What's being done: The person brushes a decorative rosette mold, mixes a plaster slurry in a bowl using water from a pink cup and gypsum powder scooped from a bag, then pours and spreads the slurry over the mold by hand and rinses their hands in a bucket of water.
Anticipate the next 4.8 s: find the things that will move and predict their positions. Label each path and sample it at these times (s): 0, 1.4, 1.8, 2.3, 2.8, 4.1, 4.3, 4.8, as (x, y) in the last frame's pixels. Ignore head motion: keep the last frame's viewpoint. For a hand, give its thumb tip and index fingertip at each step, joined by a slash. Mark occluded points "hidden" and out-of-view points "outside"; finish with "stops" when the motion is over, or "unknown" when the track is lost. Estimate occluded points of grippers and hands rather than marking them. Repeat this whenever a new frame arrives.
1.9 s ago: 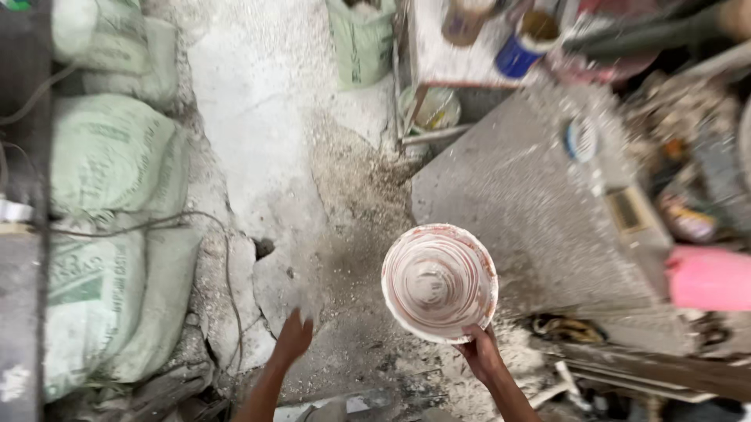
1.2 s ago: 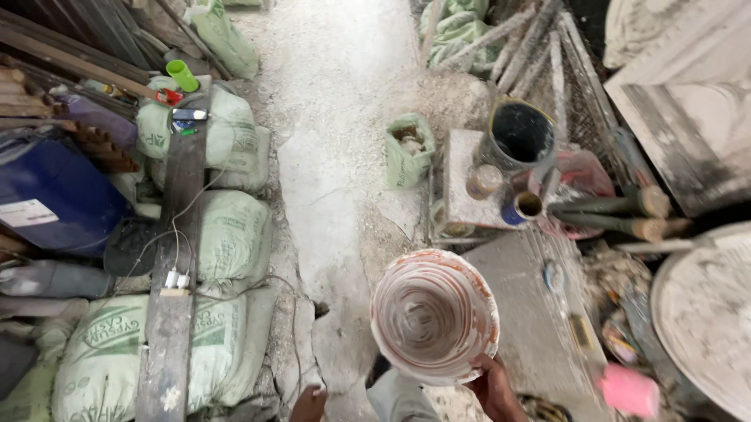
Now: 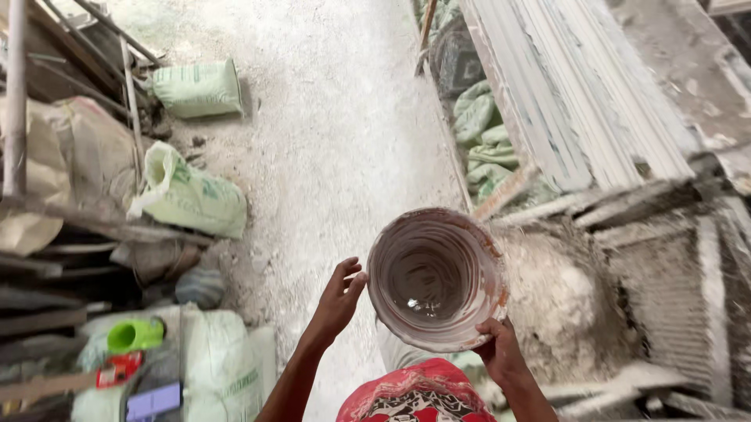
plaster-coated mixing bowl: (437, 280) outside outside outside outside outside outside outside
left hand: (362, 277)/(357, 262) outside outside outside outside outside outside outside
right hand: (478, 327)/(481, 306) outside outside outside outside outside outside outside

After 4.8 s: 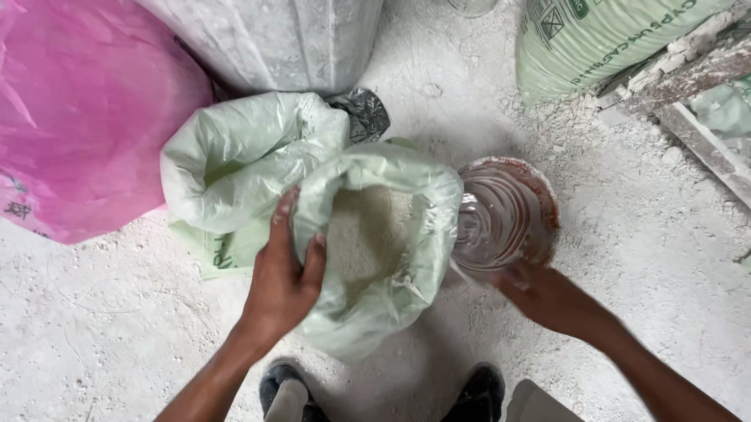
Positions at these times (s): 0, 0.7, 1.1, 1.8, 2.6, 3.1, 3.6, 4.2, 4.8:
open green bag of gypsum powder: (373, 246) (379, 184) (398, 189) (382, 210) (385, 222) stops
left hand: (318, 235)/(291, 181) (273, 141)/(241, 79) (312, 174)/(295, 144) (353, 212)/(334, 173) (328, 203)/(307, 168) (348, 212)/(319, 165) (341, 228)/(309, 173) (356, 245)/(341, 195) (342, 238)/(319, 186)
right hand: (491, 283)/(494, 273) (468, 148)/(456, 130) (457, 183)/(475, 152) (361, 204)/(362, 194) (364, 219)/(354, 202) (515, 187)/(489, 189) (507, 184)/(508, 181) (365, 160)/(374, 149) (380, 194)/(367, 201)

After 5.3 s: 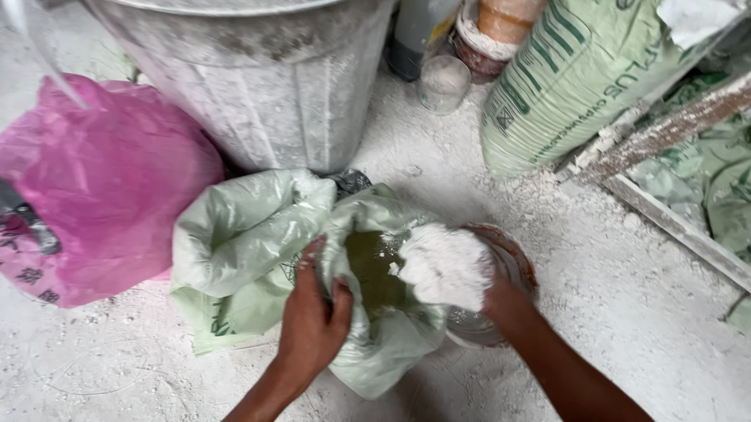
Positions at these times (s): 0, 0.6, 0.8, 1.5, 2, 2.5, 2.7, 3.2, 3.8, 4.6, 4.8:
open green bag of gypsum powder: (378, 287) (377, 285) (380, 286) (374, 286) (372, 287) (370, 285) (372, 287) (376, 287) (377, 288) (356, 283) (337, 266)
left hand: (339, 282)/(319, 238) (337, 279)/(311, 237) (334, 281)/(312, 240) (325, 288)/(305, 252) (329, 282)/(307, 244) (333, 278)/(312, 239) (332, 282)/(311, 241) (340, 294)/(317, 253) (337, 294)/(315, 253) (397, 374)/(433, 358) (383, 344)/(423, 330)
right hand: (442, 250)/(427, 251) (491, 255)/(486, 248) (473, 246)/(461, 238) (341, 294)/(341, 291) (382, 272)/(370, 276) (495, 255)/(489, 252) (477, 251)/(482, 240) (337, 274)/(342, 258) (391, 268)/(383, 279) (457, 306)/(464, 307) (466, 314)/(473, 319)

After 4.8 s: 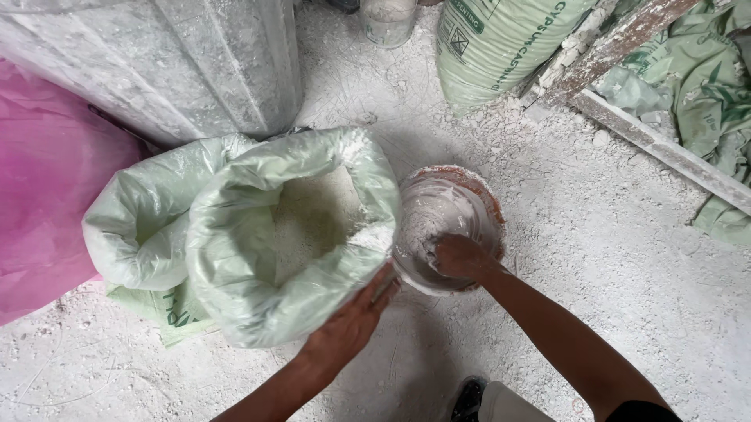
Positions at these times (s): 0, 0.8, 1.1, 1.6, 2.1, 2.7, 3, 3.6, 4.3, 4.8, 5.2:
plaster-coated mixing bowl: (447, 230) (447, 230) (447, 230) (447, 230) (447, 230) (447, 230) (447, 230) (447, 230) (446, 245) (630, 381) outside
open green bag of gypsum powder: (293, 234) (268, 231) (282, 230) (326, 230) (320, 240) (324, 236) (314, 239) (289, 231) stops
left hand: (350, 307)/(391, 286) (365, 307)/(374, 284) (208, 245)/(172, 240) (241, 242)/(207, 207) (242, 251)/(206, 215) (241, 256)/(197, 221) (382, 371)/(398, 342) (402, 303)/(378, 274) (404, 267)/(400, 277) (529, 313)/(505, 349) outside
right hand: (439, 260)/(447, 263) (457, 219)/(456, 205) (422, 194)/(412, 176) (327, 235)/(327, 227) (313, 245)/(315, 234) (355, 196)/(347, 209) (448, 195)/(440, 190) (458, 212)/(455, 199) (494, 210)/(494, 206) (728, 399)/(717, 394) outside

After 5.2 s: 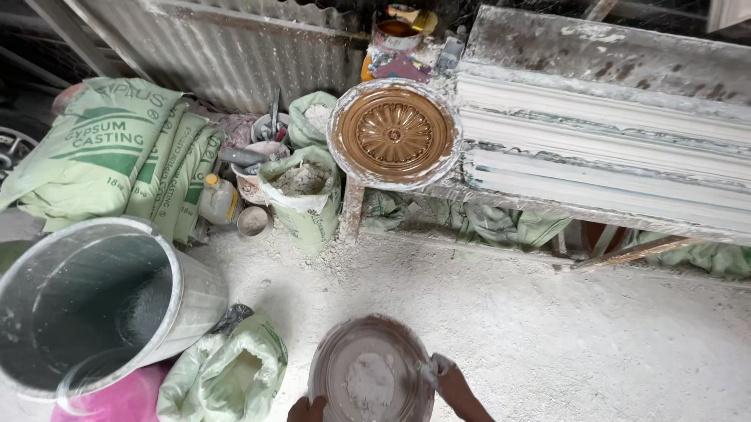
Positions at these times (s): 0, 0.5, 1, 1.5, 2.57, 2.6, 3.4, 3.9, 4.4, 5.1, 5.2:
plaster-coated mixing bowl: (371, 375) (410, 283) (505, 183) (545, 145) (538, 144) (539, 143) (538, 144) (538, 141) stops
left hand: (326, 381)/(318, 397) (358, 283)/(348, 299) (448, 175)/(441, 188) (493, 139)/(480, 152) (501, 131)/(476, 144) (499, 131)/(475, 145) (484, 144)/(469, 144) (488, 140)/(473, 139) stops
right hand: (418, 363)/(434, 373) (464, 280)/(469, 294) (566, 198)/(563, 214) (598, 157)/(589, 167) (593, 178)/(587, 186) (597, 172)/(593, 178) (504, 181)/(506, 187) (519, 161)/(523, 172) (504, 159)/(503, 163) (483, 162)/(492, 173) (485, 172)/(491, 177)

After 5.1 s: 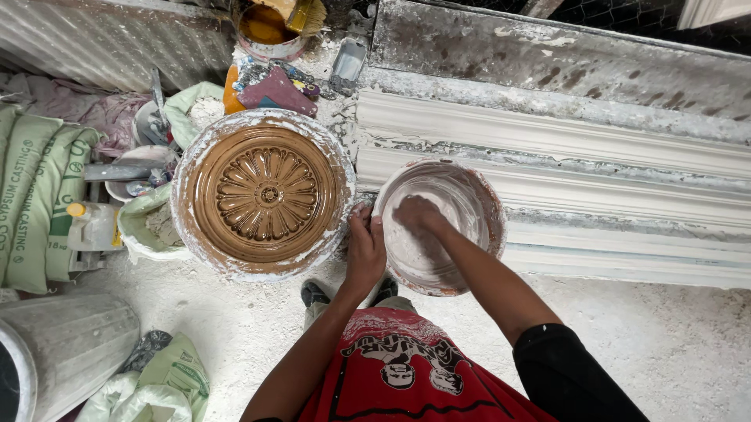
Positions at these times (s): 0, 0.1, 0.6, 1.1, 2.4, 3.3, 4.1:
left hand: (377, 219)/(363, 205) (376, 219)/(362, 205) (378, 220)/(361, 205) (377, 218)/(363, 205) (377, 219)/(362, 206) (382, 243)/(376, 246) (359, 242)/(361, 249)
right hand: (391, 213)/(405, 218) (391, 226)/(402, 226) (425, 239)/(427, 208) (410, 228)/(421, 227) (431, 232)/(435, 227) (403, 236)/(410, 226) (423, 248)/(428, 241)

